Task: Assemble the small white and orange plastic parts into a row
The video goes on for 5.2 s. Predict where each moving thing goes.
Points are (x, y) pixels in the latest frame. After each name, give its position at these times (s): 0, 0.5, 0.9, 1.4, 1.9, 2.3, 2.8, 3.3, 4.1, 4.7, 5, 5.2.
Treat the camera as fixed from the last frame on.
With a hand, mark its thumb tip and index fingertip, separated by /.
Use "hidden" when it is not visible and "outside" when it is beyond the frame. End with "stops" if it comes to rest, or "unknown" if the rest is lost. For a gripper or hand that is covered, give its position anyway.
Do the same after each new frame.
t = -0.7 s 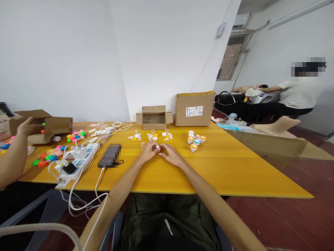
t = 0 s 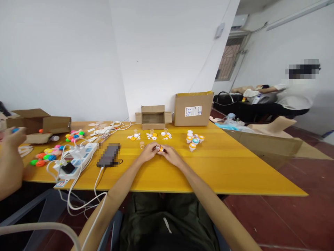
right hand: (157, 152)/(157, 153) (157, 151)/(155, 151) (157, 151)/(155, 152) (158, 151)/(156, 152) (158, 151)/(156, 152) (159, 152)/(157, 152) (163, 150)/(161, 147) (159, 148)/(158, 150) (162, 145)/(162, 151) stops

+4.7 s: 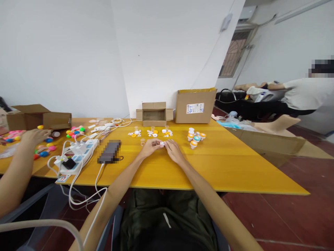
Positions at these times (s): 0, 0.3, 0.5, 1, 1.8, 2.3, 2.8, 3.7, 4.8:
left hand: (164, 147)/(163, 144) (165, 147)/(163, 145) (165, 146)/(163, 145) (165, 147)/(164, 145) (162, 146)/(163, 146) (152, 144)/(156, 146) (149, 145)/(152, 147) (160, 143)/(161, 142) (163, 145)/(163, 144)
right hand: (163, 141)/(163, 149) (163, 141)/(163, 149) (163, 141)/(164, 150) (163, 141)/(163, 150) (163, 141)/(165, 150) (164, 140)/(164, 148) (163, 143)/(163, 147) (162, 143)/(158, 143) (162, 142)/(163, 149)

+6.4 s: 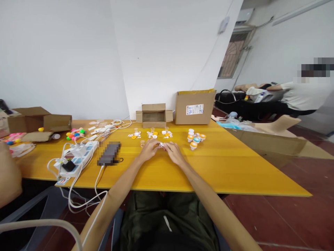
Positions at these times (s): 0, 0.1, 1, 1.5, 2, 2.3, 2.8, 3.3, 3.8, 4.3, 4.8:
left hand: (160, 147)/(162, 147) (159, 147)/(161, 147) (158, 147)/(162, 147) (158, 148)/(160, 149) (156, 150)/(161, 151) (157, 151)/(161, 150) (155, 150)/(159, 151) (152, 148)/(156, 149) (151, 149)/(155, 149) (151, 147)/(154, 148) (154, 149)/(160, 148)
right hand: (163, 143)/(163, 152) (163, 143)/(163, 152) (161, 146)/(160, 148) (159, 149)/(158, 151) (159, 151)/(157, 151) (159, 150)/(158, 152) (159, 152)/(157, 151) (167, 148)/(162, 145) (165, 149)/(162, 148) stops

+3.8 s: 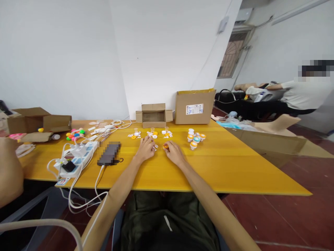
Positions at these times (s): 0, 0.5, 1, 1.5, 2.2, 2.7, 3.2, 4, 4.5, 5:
left hand: (151, 149)/(155, 149) (151, 147)/(154, 148) (154, 149)/(160, 148) (150, 147)/(154, 148) (148, 147)/(151, 147) (155, 150)/(161, 146) (161, 152)/(164, 145) stops

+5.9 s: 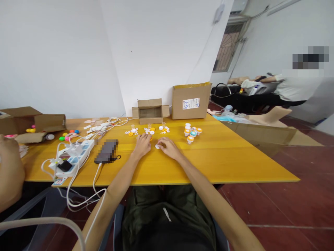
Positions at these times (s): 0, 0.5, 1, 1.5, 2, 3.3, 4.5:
left hand: (147, 144)/(153, 140) (148, 144)/(154, 140) (160, 150)/(161, 141) (160, 148)/(162, 140) (159, 150)/(162, 138) (160, 148)/(162, 137) (159, 147)/(160, 146)

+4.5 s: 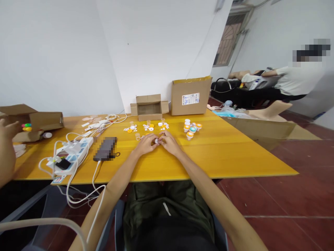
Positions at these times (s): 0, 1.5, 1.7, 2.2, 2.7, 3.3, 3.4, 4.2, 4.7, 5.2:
left hand: (158, 144)/(159, 142) (153, 141)/(156, 141) (154, 141)/(156, 142) (154, 143)/(159, 143) (156, 140)/(158, 143) (150, 132)/(151, 134) (149, 132)/(150, 133) (150, 132)/(150, 134) (156, 136)/(156, 139) (155, 135)/(154, 139)
right hand: (158, 142)/(157, 143) (164, 139)/(162, 141) (163, 139)/(161, 141) (160, 141)/(157, 143) (159, 142)/(155, 144) (154, 145)/(151, 148) (153, 146)/(150, 150) (154, 141)/(149, 138) (154, 139)/(153, 139) (155, 140)/(155, 140)

